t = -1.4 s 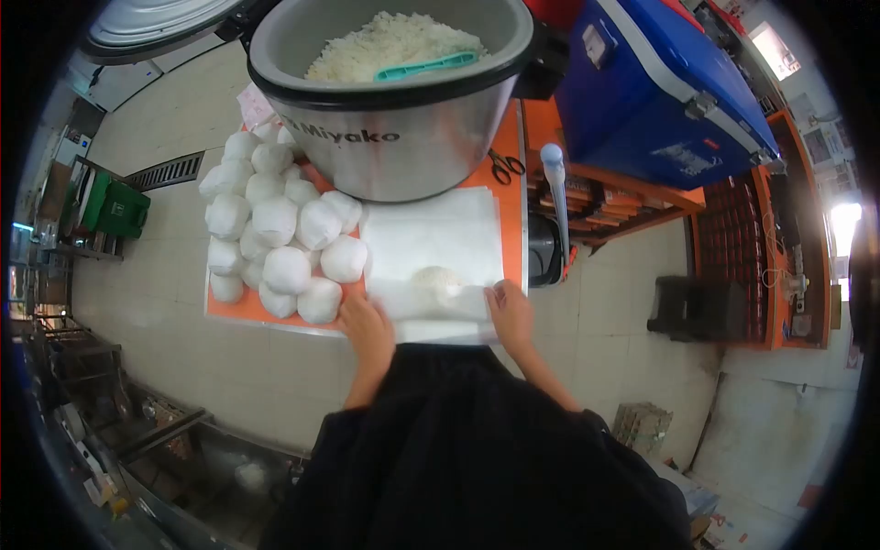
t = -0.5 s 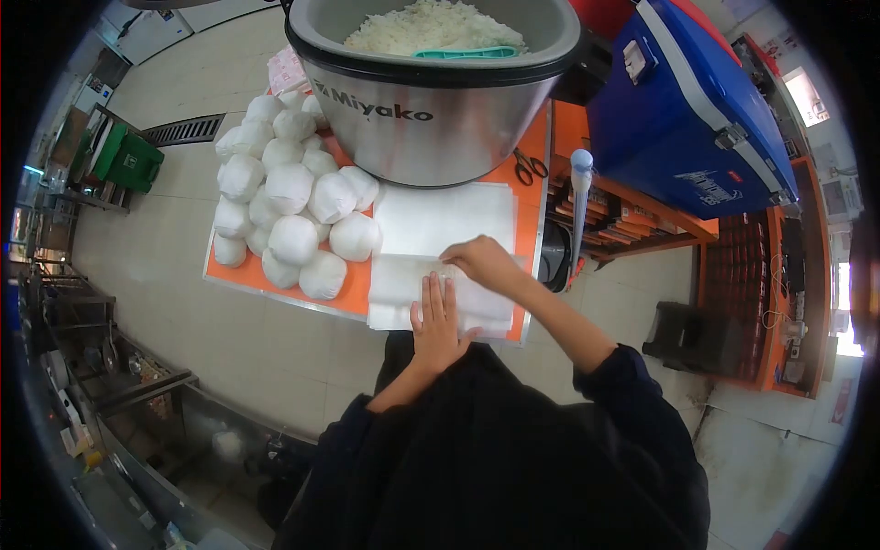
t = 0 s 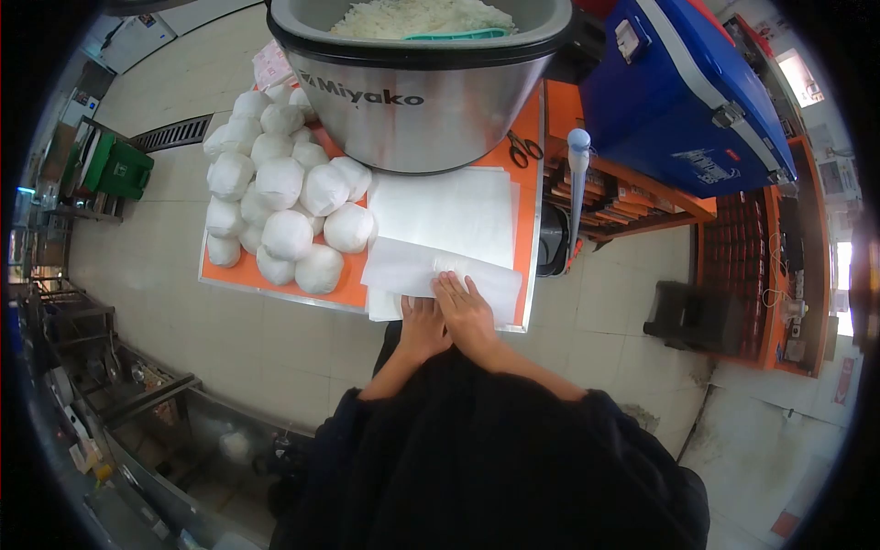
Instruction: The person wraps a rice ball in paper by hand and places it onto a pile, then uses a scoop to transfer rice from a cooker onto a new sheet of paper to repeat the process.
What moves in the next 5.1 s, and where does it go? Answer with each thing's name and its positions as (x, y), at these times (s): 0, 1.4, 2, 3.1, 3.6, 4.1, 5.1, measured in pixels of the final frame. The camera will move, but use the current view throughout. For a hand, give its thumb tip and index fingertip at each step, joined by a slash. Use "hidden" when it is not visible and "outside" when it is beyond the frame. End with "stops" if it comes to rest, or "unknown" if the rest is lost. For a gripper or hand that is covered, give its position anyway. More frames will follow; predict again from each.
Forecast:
teal rice scoop: (454, 36) (454, 36) (454, 36) (454, 36) (454, 36) (413, 68) (472, 6)
rice ball in white wrapping paper: (445, 275) (444, 267) (442, 277) (288, 272) (252, 275) (241, 258) (238, 252)
left hand: (450, 317)/(439, 288) (427, 243)/(447, 228) (423, 289)/(418, 251) (300, 265)/(296, 247) (239, 265)/(230, 276) (230, 258)/(215, 250) (349, 103)/(297, 71)
right hand: (445, 300)/(438, 278) (474, 253)/(474, 244) (457, 291)/(469, 255) (316, 253)/(301, 233) (357, 206)/(328, 184) (442, 48)/(436, 40) outside

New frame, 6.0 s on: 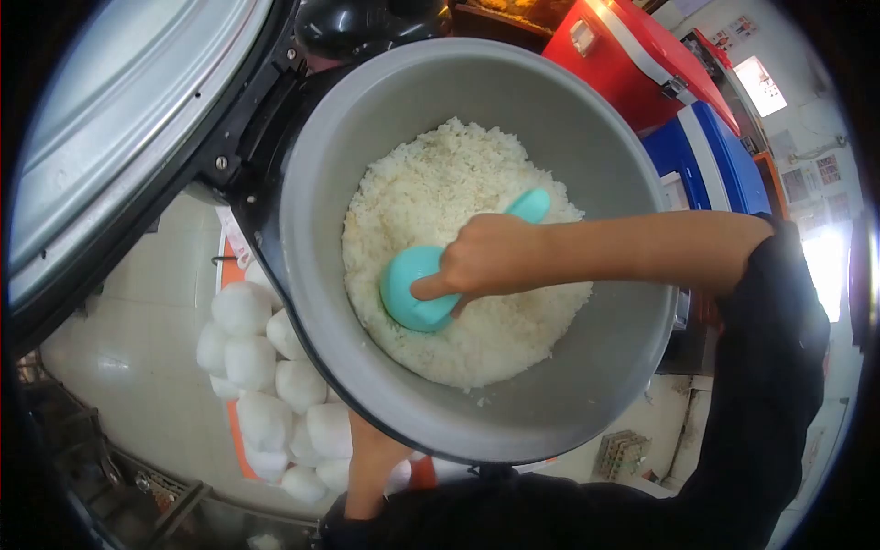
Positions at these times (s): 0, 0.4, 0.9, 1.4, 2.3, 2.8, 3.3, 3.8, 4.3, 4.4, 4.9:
teal rice scoop: (424, 286) (474, 253) (423, 303) (414, 266) (526, 191) (460, 319) (491, 250) (465, 307) (427, 346) (442, 351) (536, 275)
left hand: (427, 408)/(386, 366) (431, 411)/(375, 355) (430, 403)/(402, 369) (431, 402)/(401, 365) (456, 419)/(410, 367) (453, 401)/(428, 368) (455, 409)/(435, 381) (435, 402)/(413, 377) (431, 397)/(399, 366) (432, 396)/(402, 363) (458, 425)/(375, 407)
right hand: (462, 302)/(437, 289) (503, 273)/(483, 271) (476, 316)/(452, 325) (452, 289)/(423, 281) (532, 178)/(544, 175) (485, 289)/(509, 321) (517, 232)/(544, 237) (486, 280)/(494, 284) (470, 333)/(494, 349) (497, 351)/(512, 346) (590, 329)/(627, 326)

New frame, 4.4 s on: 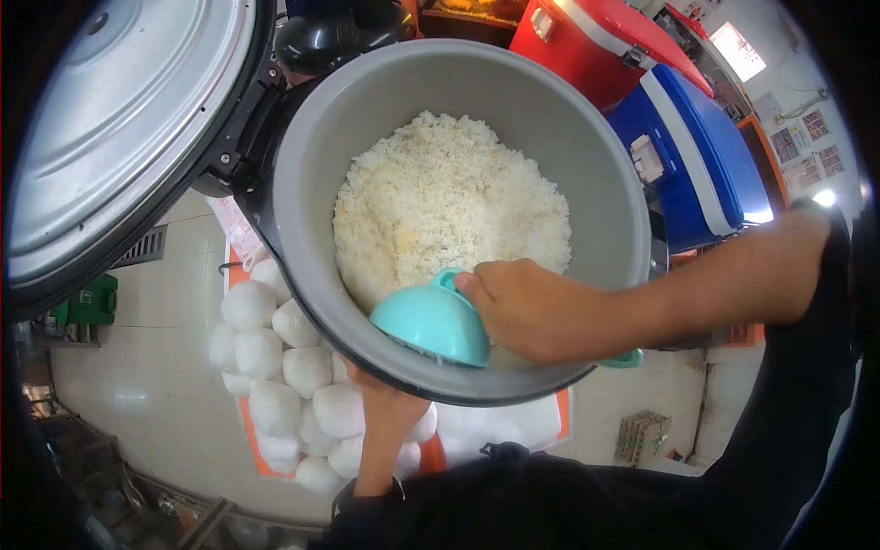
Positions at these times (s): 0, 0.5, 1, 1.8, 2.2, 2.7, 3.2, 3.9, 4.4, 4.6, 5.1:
teal rice scoop: (435, 322) (515, 241) (562, 348) (483, 383) (511, 167) (490, 228) stops
left hand: (431, 369)/(399, 338) (453, 388)/(368, 367) (500, 440)/(465, 417) (497, 449)/(461, 419) (467, 474)/(446, 462) (453, 473)/(446, 471) (466, 446)/(458, 434) (453, 440)/(441, 436) (541, 453)/(515, 431) (540, 449)/(511, 430) (525, 448)/(505, 430)
right hand: (468, 293)/(487, 295) (557, 269)/(594, 263) (607, 382)/(590, 412) (511, 423)/(523, 398) (604, 251)/(593, 168) (507, 471)/(504, 461) (508, 464)/(499, 460) (544, 407)/(552, 408) (497, 374)/(497, 349) (504, 394)/(495, 379) (522, 444)/(513, 436)

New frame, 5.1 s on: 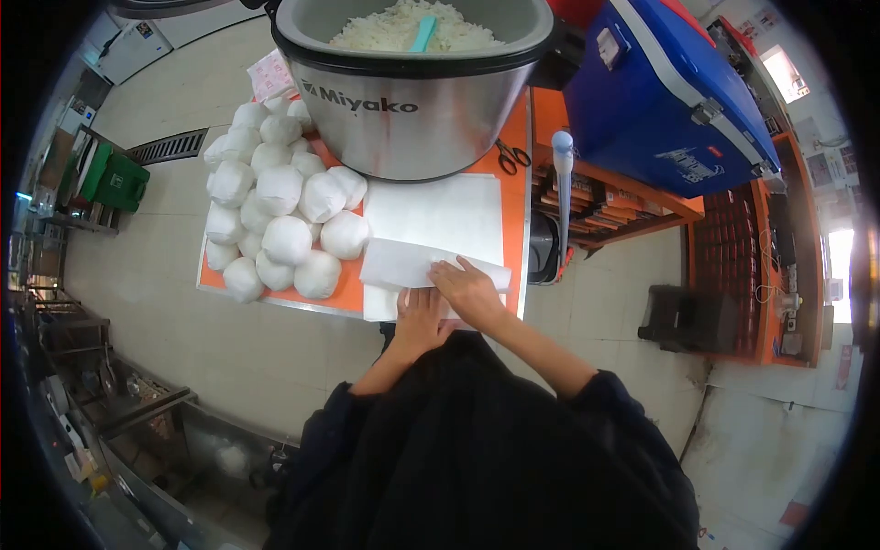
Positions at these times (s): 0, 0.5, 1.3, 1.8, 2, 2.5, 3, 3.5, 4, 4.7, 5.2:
teal rice scoop: (422, 36) (422, 36) (422, 36) (422, 36) (422, 36) (422, 36) (422, 36) (416, 71) (416, 3) (444, 102) (425, 51)
rice ball in white wrapping paper: (435, 268) (434, 275) (434, 267) (436, 273) (440, 259) (342, 271) (249, 266) (236, 252) stops
left hand: (456, 315)/(435, 281) (423, 296)/(410, 262) (419, 245)/(432, 220) (415, 280)/(413, 243) (434, 284)/(415, 239) (320, 266)/(322, 248) (235, 246)/(230, 256) (215, 218)/(184, 232) (391, 118)/(305, 93) (388, 119)/(298, 83) (383, 181)/(369, 140)
right hand: (443, 287)/(433, 268) (446, 315)/(460, 282) (464, 260)/(464, 251) (449, 285)/(461, 256) (438, 257)/(460, 231) (331, 272)/(330, 232) (317, 136)/(274, 96) (427, 57)/(409, 55) outside (421, 62)/(458, 73) (427, 15)/(451, 25)

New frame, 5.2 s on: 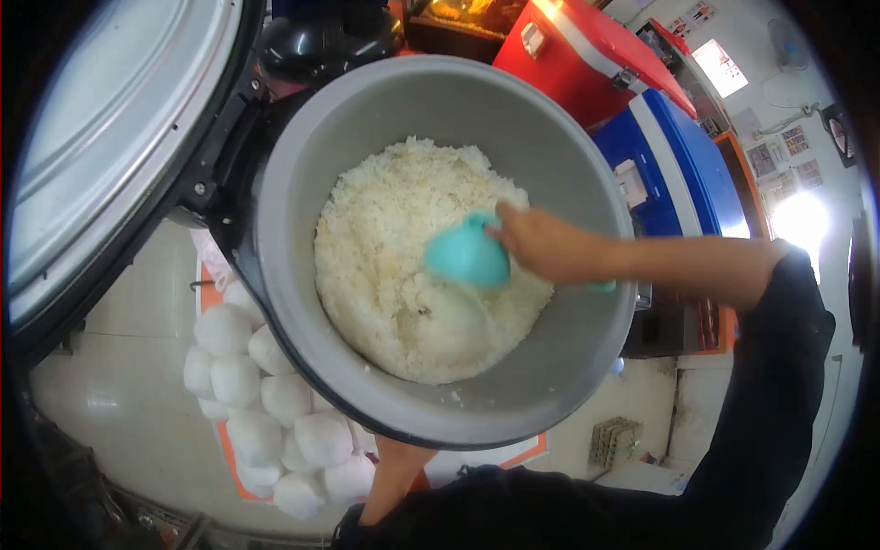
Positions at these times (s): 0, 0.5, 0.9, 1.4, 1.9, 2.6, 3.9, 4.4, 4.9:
teal rice scoop: (467, 256) (456, 329) (433, 358) (496, 323) (574, 375) (474, 427) (537, 341) stops
left hand: (446, 418)/(419, 381) (441, 400)/(423, 376) (449, 410)/(423, 376) (450, 404)/(366, 395) (484, 455)/(460, 435) (483, 458)/(436, 438) (448, 483)/(449, 476) (447, 481)/(446, 478) (460, 470)/(455, 461)
right hand: (490, 228)/(509, 228) (467, 308)/(478, 299) (465, 324)/(487, 345) (499, 294)/(542, 305) (599, 388)/(563, 382) (487, 448)/(498, 434) (469, 489)/(469, 478) (465, 481)/(467, 476) (485, 479)/(488, 475)

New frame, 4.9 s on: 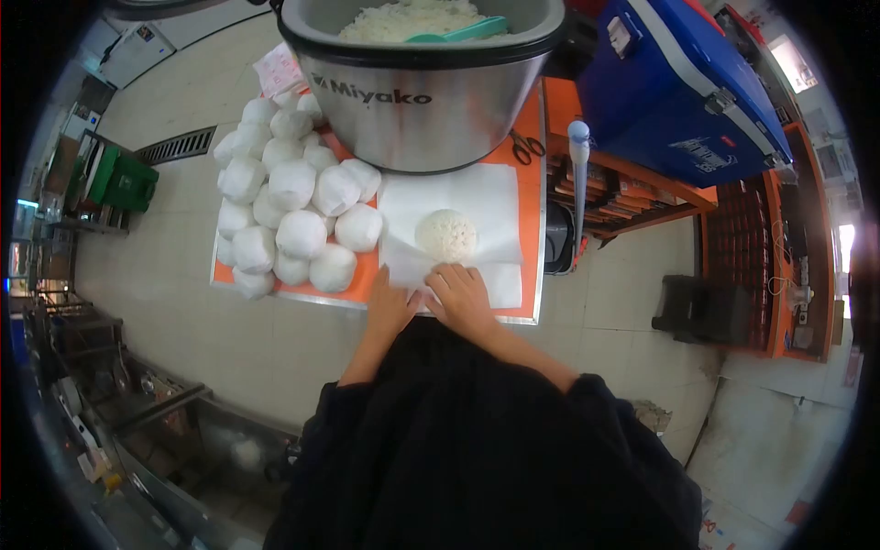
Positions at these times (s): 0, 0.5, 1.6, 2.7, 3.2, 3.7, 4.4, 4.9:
rice ball in white wrapping paper: (447, 238) (448, 265) (449, 255) (449, 265) (448, 267) (449, 260) (450, 255) (451, 248)
left hand: (418, 290)/(413, 271) (410, 271)/(401, 254) (464, 317)/(446, 265) (443, 315)/(439, 282) (428, 291)/(421, 254) (413, 259)/(419, 255) (431, 241)/(448, 226) (437, 271)/(429, 230)
right hand: (433, 288)/(435, 276) (461, 323)/(457, 318) (457, 207)/(468, 182) (441, 294)/(437, 269) (461, 297)/(481, 271) (482, 275)/(482, 269) (480, 248)/(478, 242) (451, 259)/(475, 229)

